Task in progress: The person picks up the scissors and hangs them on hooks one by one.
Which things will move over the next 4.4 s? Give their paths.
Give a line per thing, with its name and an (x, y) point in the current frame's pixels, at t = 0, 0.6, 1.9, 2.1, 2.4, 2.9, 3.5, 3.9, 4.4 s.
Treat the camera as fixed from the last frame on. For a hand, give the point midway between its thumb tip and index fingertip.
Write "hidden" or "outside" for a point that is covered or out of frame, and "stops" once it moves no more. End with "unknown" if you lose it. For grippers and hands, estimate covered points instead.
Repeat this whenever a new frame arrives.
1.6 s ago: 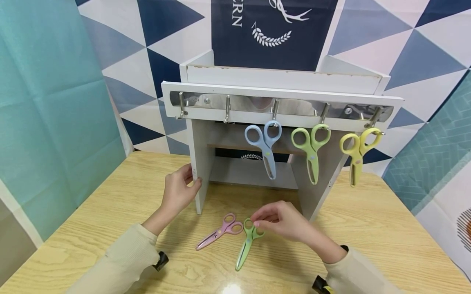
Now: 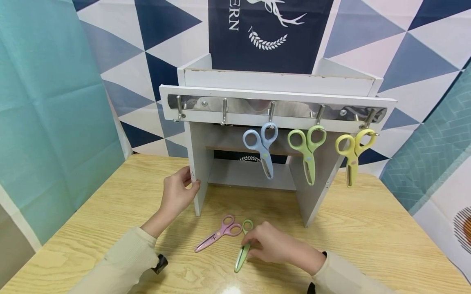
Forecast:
light green scissors: (245, 244) (258, 239) (258, 236) (261, 235) (265, 234) (271, 233) stops
right hand: (252, 252) (264, 246) (266, 245) (269, 246) (276, 247) (288, 246) (285, 250) (290, 247) (292, 245)

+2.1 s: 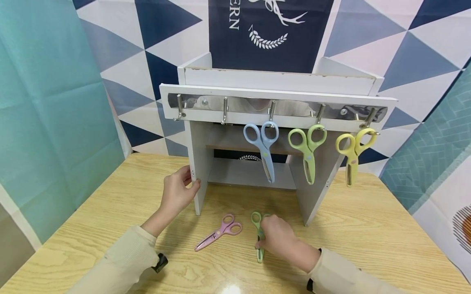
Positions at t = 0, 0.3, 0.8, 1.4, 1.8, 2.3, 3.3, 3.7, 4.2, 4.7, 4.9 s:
light green scissors: (261, 234) (265, 233) (270, 232) (271, 231) (271, 231) (273, 229) (277, 232) (276, 236) (273, 238) (269, 239) (266, 237)
right hand: (269, 245) (276, 246) (287, 245) (285, 249) (290, 246) (292, 244) (292, 245) (290, 249) (287, 253) (283, 253) (281, 251)

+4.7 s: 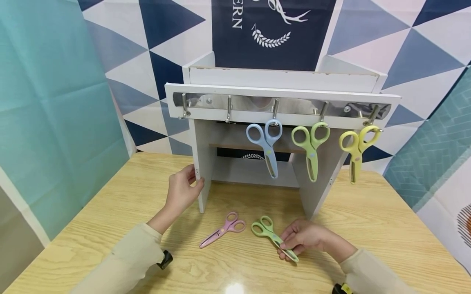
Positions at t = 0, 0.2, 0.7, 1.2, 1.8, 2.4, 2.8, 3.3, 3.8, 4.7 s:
light green scissors: (272, 236) (270, 234) (267, 232) (261, 225) (252, 215) (247, 211) (243, 209) (239, 200) (237, 194) (238, 177)
right hand: (287, 250) (285, 248) (282, 246) (278, 241) (268, 232) (265, 229) (262, 227) (258, 218) (257, 212) (257, 196)

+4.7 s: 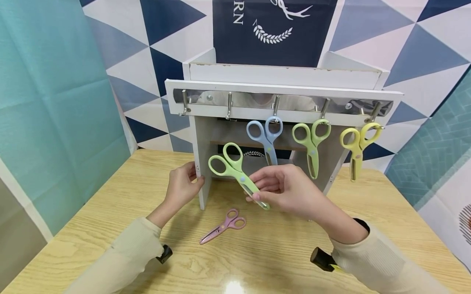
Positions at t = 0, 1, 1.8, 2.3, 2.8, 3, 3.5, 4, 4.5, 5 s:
light green scissors: (238, 174) (231, 158) (234, 151) (230, 149) (231, 144) stops
right hand: (257, 193) (251, 177) (253, 170) (249, 169) (248, 164) (248, 162) (246, 161) (246, 161) (244, 162) (241, 160)

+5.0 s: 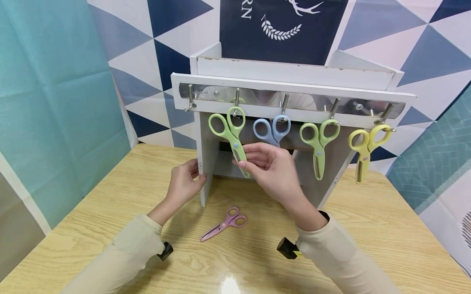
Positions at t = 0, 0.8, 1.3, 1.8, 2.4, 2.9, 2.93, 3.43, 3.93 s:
right hand: (246, 158) (244, 173) (245, 176) (241, 191) (230, 220) (225, 227) (225, 227) (221, 240) (226, 248)

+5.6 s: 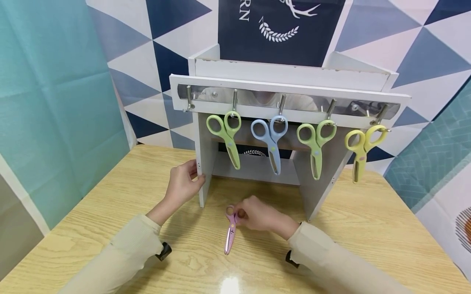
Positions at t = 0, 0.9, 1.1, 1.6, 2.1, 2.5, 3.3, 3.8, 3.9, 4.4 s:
pink scissors: (233, 226) (232, 226) (234, 227) (241, 224) (248, 224) stops
right hand: (244, 222) (235, 255) (242, 259) (254, 259) (264, 255) (267, 250) (264, 235) (265, 239) (266, 238) (270, 235)

